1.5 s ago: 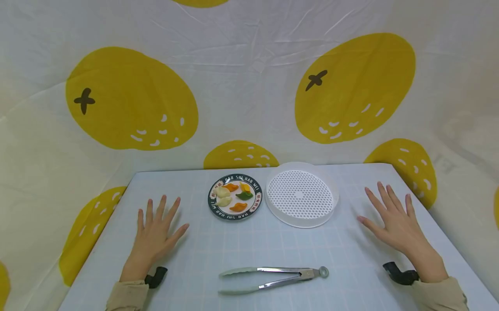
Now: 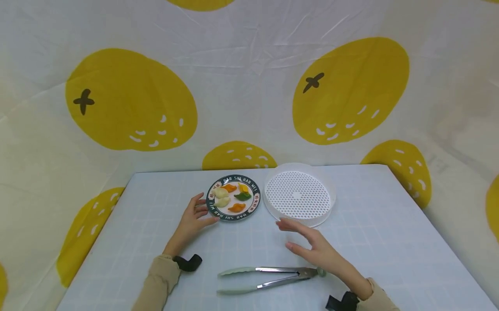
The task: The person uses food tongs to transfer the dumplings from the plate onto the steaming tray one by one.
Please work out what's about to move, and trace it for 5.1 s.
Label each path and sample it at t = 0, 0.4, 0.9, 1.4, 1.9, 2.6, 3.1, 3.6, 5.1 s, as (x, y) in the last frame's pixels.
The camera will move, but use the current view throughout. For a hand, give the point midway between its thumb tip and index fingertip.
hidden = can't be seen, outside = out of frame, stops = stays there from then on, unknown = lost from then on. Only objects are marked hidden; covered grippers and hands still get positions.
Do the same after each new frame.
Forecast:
metal tongs with pale green tips: (271, 279) (271, 279) (271, 279) (270, 278) (270, 275) (272, 221) (277, 198) (276, 203) (274, 206)
right hand: (283, 234) (270, 256) (265, 282) (263, 282) (263, 280) (268, 226) (273, 201) (270, 207) (268, 210)

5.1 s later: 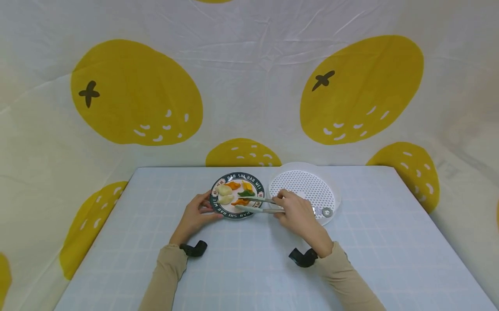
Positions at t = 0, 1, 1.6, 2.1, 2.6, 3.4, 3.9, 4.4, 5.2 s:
metal tongs with pale green tips: (279, 206) (317, 198) (298, 202) (292, 208) (284, 216) (286, 210) (282, 215) (287, 192) (287, 191)
orange dumpling: (241, 202) (256, 198) (256, 198) (256, 198) (256, 198) (249, 197) stops
right hand: (273, 210) (309, 198) (291, 205) (286, 209) (280, 218) (278, 212) (278, 218) (281, 195) (281, 195)

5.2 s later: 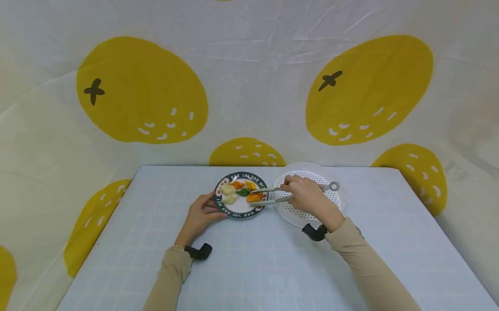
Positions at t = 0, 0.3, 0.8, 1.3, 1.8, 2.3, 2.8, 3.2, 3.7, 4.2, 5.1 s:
metal tongs with pale green tips: (292, 192) (292, 191) (316, 179) (343, 184) (340, 192) (342, 186) (307, 182) (281, 191) (278, 197) (278, 198) (285, 196)
orange dumpling: (254, 198) (254, 197) (271, 176) (302, 175) (302, 184) stops
right hand: (286, 196) (285, 196) (307, 183) (337, 186) (335, 193) (333, 186) (297, 183) (278, 195) (272, 199) (273, 200) (278, 197)

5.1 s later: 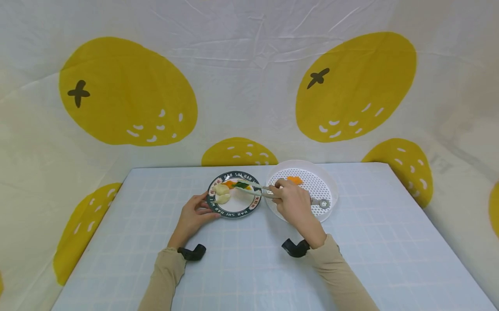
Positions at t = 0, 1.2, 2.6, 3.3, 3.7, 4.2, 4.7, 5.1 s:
metal tongs with pale green tips: (278, 194) (324, 190) (275, 188) (272, 191) (278, 188) (301, 188) (339, 197) (356, 199)
green dumpling: (242, 185) (280, 190) hidden hidden hidden (282, 190) stops
yellow dumpling: (249, 187) (249, 187) (249, 187) (242, 184) (244, 179) (263, 174) (293, 179) (315, 181)
right hand: (271, 195) (319, 192) (271, 194) (267, 193) (271, 190) (293, 187) (333, 195) (348, 198)

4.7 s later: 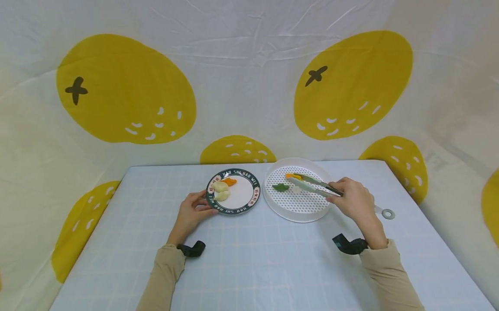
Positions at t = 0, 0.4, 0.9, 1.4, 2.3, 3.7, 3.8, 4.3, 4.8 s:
metal tongs with pale green tips: (337, 194) (354, 196) (352, 197) (334, 182) (263, 177) (292, 169) (301, 169) (342, 180) (348, 196)
yellow dumpling: (292, 176) (313, 178) (313, 184) (313, 188) stops
orange dumpling: (229, 182) (229, 182) (229, 182) (229, 182) (229, 182) (254, 165) (261, 164) (296, 171) (301, 190)
right hand: (330, 191) (346, 194) (343, 197) (325, 182) (256, 178) (286, 172) (294, 171) (333, 180) (338, 199)

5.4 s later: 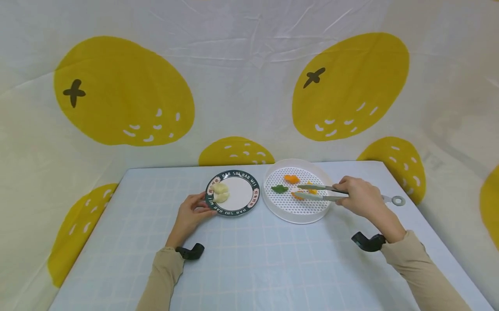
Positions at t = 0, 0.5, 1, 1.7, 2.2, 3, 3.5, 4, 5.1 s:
metal tongs with pale green tips: (346, 194) (323, 182) (283, 172) (254, 186) (253, 189) (265, 182) (298, 180) (323, 190) (324, 199)
cream-white dumpling: (220, 188) (220, 188) (220, 188) (220, 188) (219, 186) (227, 176) (258, 168) (277, 180) (281, 193)
right hand: (337, 196) (312, 182) (273, 174) (246, 189) (244, 191) (257, 183) (289, 179) (314, 190) (315, 199)

